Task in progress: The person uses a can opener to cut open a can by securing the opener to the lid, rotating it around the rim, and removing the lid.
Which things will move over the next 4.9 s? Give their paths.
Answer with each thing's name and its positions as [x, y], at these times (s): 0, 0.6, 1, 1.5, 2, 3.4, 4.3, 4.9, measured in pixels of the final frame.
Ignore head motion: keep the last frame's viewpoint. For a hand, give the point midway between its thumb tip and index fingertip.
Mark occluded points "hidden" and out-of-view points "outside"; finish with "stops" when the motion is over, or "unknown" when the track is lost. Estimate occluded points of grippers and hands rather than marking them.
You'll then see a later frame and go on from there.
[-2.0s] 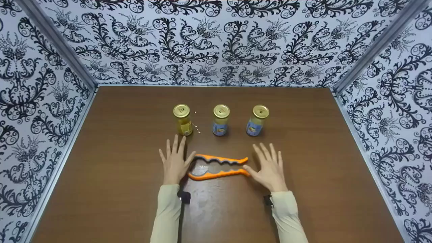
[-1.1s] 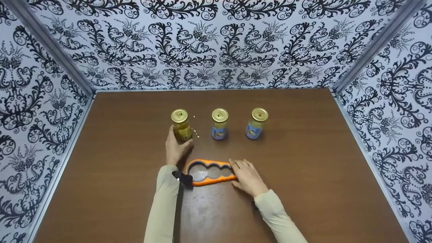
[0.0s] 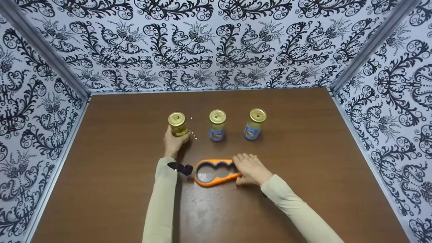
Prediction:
orange jar opener: [222, 171] [237, 165] [237, 161] [239, 155] [239, 144] [221, 144] [225, 155] [232, 165]
glass jar with yellow label: [180, 130] [180, 132] [183, 135] [190, 140] [199, 146] [224, 154] hidden hidden
gold jar lid: [176, 119] [177, 121] [180, 125] [188, 130] [198, 136] [225, 143] [229, 151] [236, 159]
left hand: [186, 131] [186, 134] [189, 138] [195, 145] [205, 151] [230, 156] unknown
right hand: [237, 172] [251, 168] [253, 162] [257, 158] [257, 147] [239, 142] [243, 146] [244, 148]

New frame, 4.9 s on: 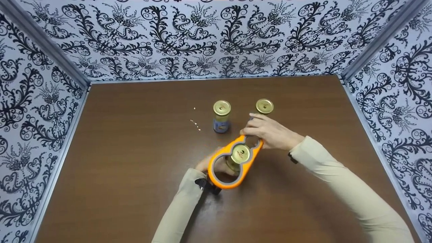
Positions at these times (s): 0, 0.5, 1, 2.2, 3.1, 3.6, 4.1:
orange jar opener: [237, 159] [242, 138] [258, 130] [260, 145] [258, 149] stops
glass jar with yellow label: hidden [228, 158] [211, 152] [184, 123] [185, 112] stops
gold jar lid: [241, 153] [246, 137] [261, 131] [262, 146] [262, 150] stops
right hand: [250, 142] [258, 136] [275, 139] [276, 152] [275, 157] stops

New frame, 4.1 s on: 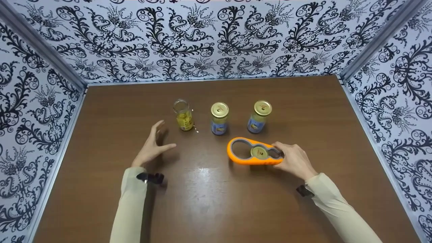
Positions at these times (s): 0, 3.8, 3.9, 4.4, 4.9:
orange jar opener: [256, 152] [234, 155] [238, 153] [248, 153] [253, 155]
gold jar lid: [259, 153] hidden [226, 156] [214, 161] [204, 160]
right hand: [272, 160] [251, 161] [254, 161] [264, 162] [269, 166]

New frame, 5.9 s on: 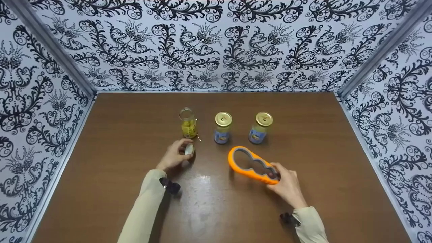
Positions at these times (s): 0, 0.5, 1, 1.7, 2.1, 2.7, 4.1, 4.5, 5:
orange jar opener: [254, 166] [255, 168] [256, 169] [259, 167] [257, 164] [257, 162] [258, 163] [261, 161] [266, 147]
glass jar with blue label: [222, 132] [222, 132] [222, 132] [222, 132] [222, 132] [222, 132] [222, 131] [223, 135] [224, 142]
gold jar lid: [223, 119] [223, 119] [223, 119] [223, 119] [223, 119] [223, 119] [223, 120] [224, 125] [225, 131]
left hand: [193, 151] [191, 150] [190, 151] [192, 150] [195, 149] [207, 144] [227, 134] [228, 139] [230, 146]
right hand: [269, 177] [271, 179] [272, 180] [274, 179] [272, 176] [271, 175] [272, 176] [276, 174] [281, 163]

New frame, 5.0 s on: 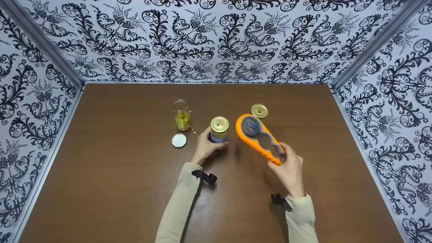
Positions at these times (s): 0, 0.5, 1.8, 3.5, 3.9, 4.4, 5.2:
orange jar opener: [261, 140] [237, 135] [229, 140] [235, 148] [246, 136] [263, 141] [262, 156]
glass jar with blue label: [219, 134] [222, 142] [225, 150] hidden [221, 153] [219, 142] [218, 128]
gold jar lid: [219, 124] [224, 131] [229, 141] [237, 148] [247, 137] [263, 142] [262, 157]
left hand: [225, 138] [228, 147] [229, 154] unknown
right hand: [276, 155] [255, 146] [256, 152] [258, 146] [269, 148] [283, 157] [285, 169]

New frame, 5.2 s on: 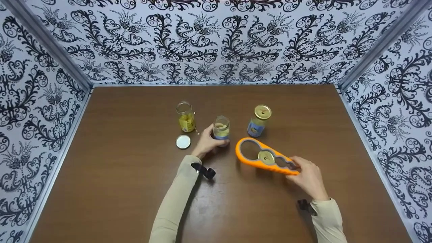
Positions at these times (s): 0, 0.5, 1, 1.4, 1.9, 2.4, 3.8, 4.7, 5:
orange jar opener: [266, 157] [265, 158] [263, 163] [261, 164] [260, 165] [261, 167] [249, 166] [242, 157] [239, 154]
glass jar with blue label: [221, 129] [219, 123] [215, 116] stops
gold jar lid: [266, 158] [265, 159] [263, 163] [261, 165] [260, 166] [261, 167] [249, 167] [241, 157] [239, 155]
left hand: [227, 136] [224, 130] [219, 122] [216, 118] [213, 116] [208, 129] [215, 147] [235, 152] [238, 151]
right hand: [289, 170] [287, 171] [286, 175] [284, 177] [283, 178] [283, 179] [272, 175] [264, 166] [262, 164]

